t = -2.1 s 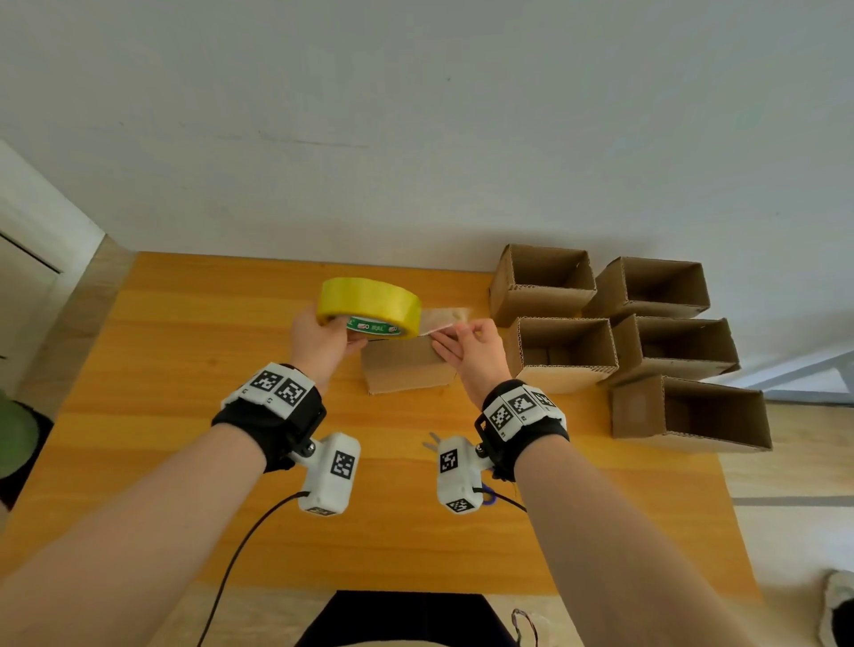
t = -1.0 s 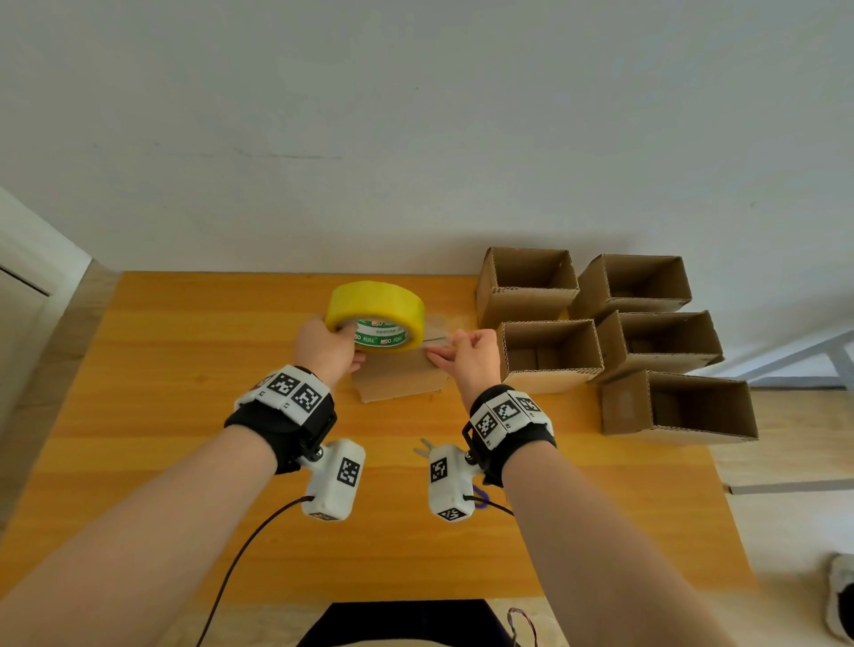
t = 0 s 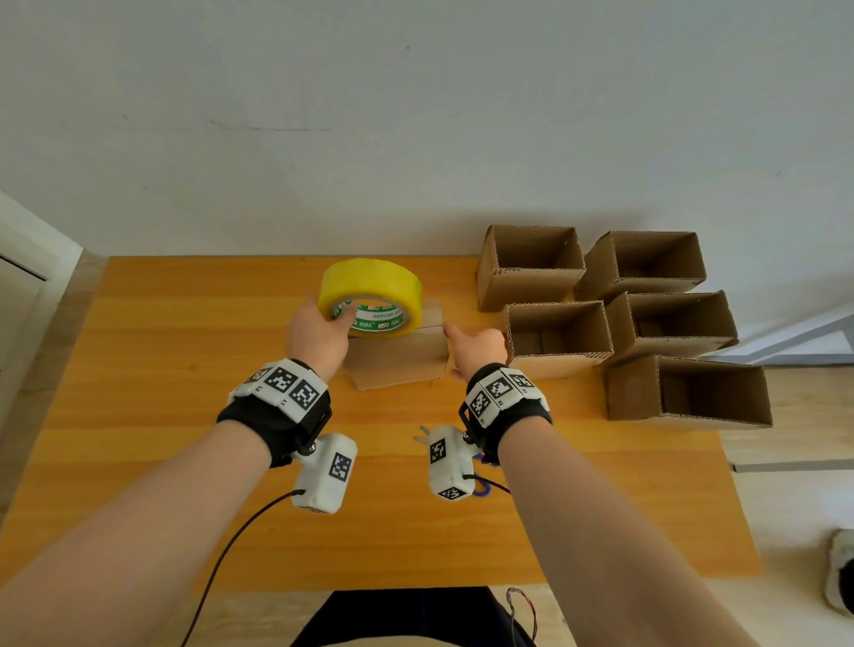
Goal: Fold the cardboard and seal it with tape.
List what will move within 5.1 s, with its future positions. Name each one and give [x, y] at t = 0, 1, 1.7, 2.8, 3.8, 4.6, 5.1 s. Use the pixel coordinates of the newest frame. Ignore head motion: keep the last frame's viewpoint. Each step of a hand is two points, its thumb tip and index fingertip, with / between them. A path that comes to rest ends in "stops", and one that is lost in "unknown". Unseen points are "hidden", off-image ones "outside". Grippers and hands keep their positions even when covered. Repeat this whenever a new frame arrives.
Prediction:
yellow tape roll: [371, 297] [378, 301] [299, 318] [304, 323] [315, 374] [353, 405] [373, 411]
small cardboard box: [396, 350] [386, 351] [388, 340] [401, 334] [415, 330] [417, 340] [417, 340]
left hand: [356, 300]/[346, 310] [350, 303]/[345, 296] [267, 326]/[262, 302] [277, 329]/[274, 301] [328, 381]/[308, 382] [370, 397]/[357, 395] [389, 403]/[378, 397]
right hand: [444, 322]/[455, 343] [400, 364]/[422, 297] [397, 359]/[420, 296] [340, 366]/[352, 298] [380, 374]/[380, 313] [430, 409]/[443, 380] [480, 474]/[481, 450]

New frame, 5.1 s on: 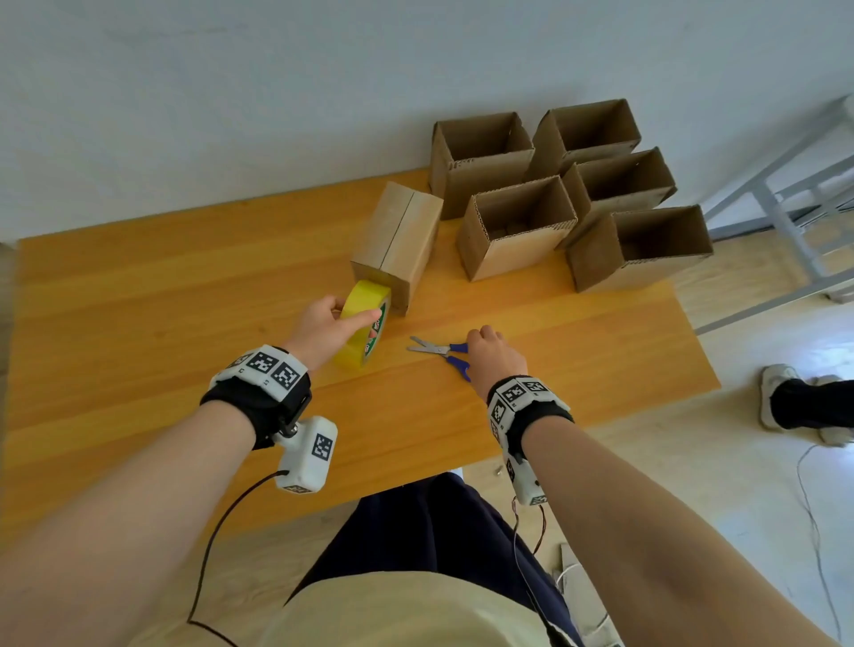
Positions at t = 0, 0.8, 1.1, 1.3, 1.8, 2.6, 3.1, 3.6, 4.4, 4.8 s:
yellow tape roll: [364, 323] [357, 325] [346, 323] [336, 322] [317, 323] [305, 339] [305, 339] [300, 332] [287, 315] [278, 327]
blue-handled scissors: [446, 354] [442, 351] [445, 352] [440, 350] [418, 349] [388, 318] [372, 323] stops
left hand: [379, 309]/[365, 311] [369, 300]/[349, 260] [358, 298]/[345, 282] [351, 291]/[339, 277] [343, 297]/[331, 273] [323, 307]/[331, 275] [323, 308]/[331, 274] [323, 308]/[320, 283] [314, 297]/[311, 283] [297, 305]/[294, 296]
right hand: [476, 362]/[473, 343] [473, 357]/[469, 349] [467, 359]/[471, 353] [461, 360]/[469, 360] [427, 378]/[440, 370] [380, 324]/[396, 341] [366, 329]/[380, 348] [358, 326]/[373, 345] [363, 328]/[373, 336] [365, 335]/[377, 342]

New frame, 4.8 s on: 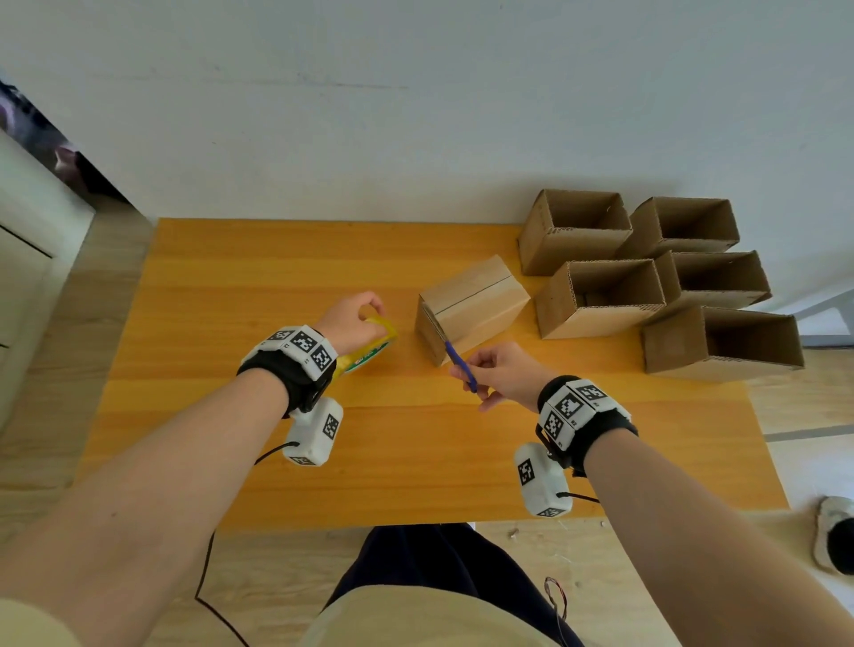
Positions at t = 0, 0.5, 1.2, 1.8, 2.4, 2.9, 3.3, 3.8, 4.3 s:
blue-handled scissors: [454, 356] [450, 359] [448, 362] [445, 362] [451, 390] [450, 385] [443, 382] [448, 387] [448, 387]
left hand: [386, 327]/[386, 318] [397, 322]/[388, 321] [385, 383]/[398, 334] [389, 320]/[436, 292] [391, 312]/[436, 295] [467, 325]/[451, 279] [446, 326]/[448, 272] [431, 299]/[438, 264] [449, 306]/[444, 268]
right hand: [447, 370]/[455, 379] [440, 372]/[453, 382] [440, 378]/[455, 379] [435, 387]/[460, 388] [437, 398]/[471, 403] [475, 392]/[473, 385] [469, 384]/[464, 377] [465, 329]/[470, 330] [466, 309]/[472, 276]

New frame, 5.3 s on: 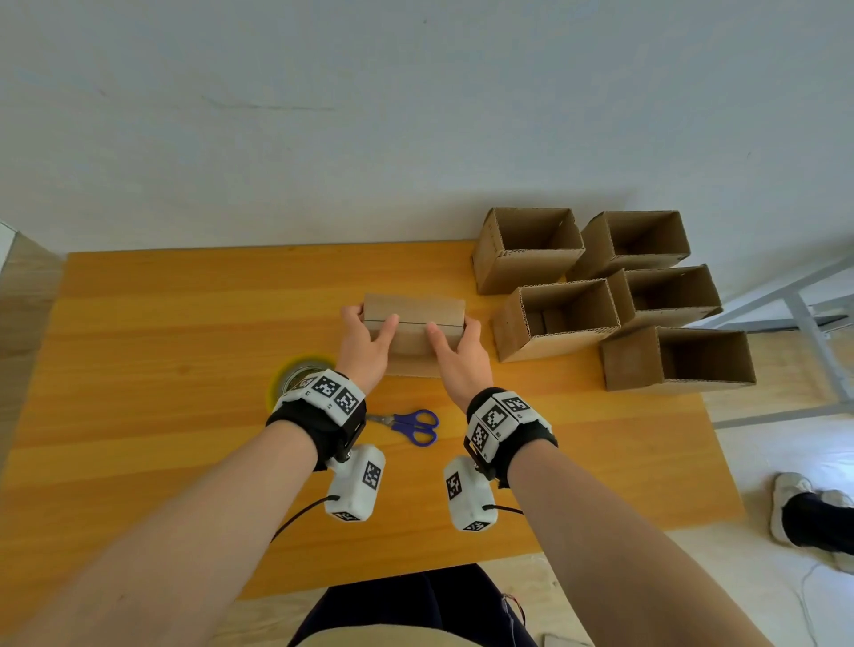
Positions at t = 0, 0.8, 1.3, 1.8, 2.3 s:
small cardboard box: [414, 334] [418, 343] [409, 308] [402, 275] [411, 257]
left hand: [392, 313]/[368, 305] [362, 285]/[376, 313] [351, 261]/[353, 280] [357, 263]/[351, 262] [364, 259]/[363, 247]
right hand: [434, 323]/[456, 315] [470, 308]/[469, 325] [457, 319]/[458, 312] [449, 275]/[450, 267] [449, 272]/[463, 259]

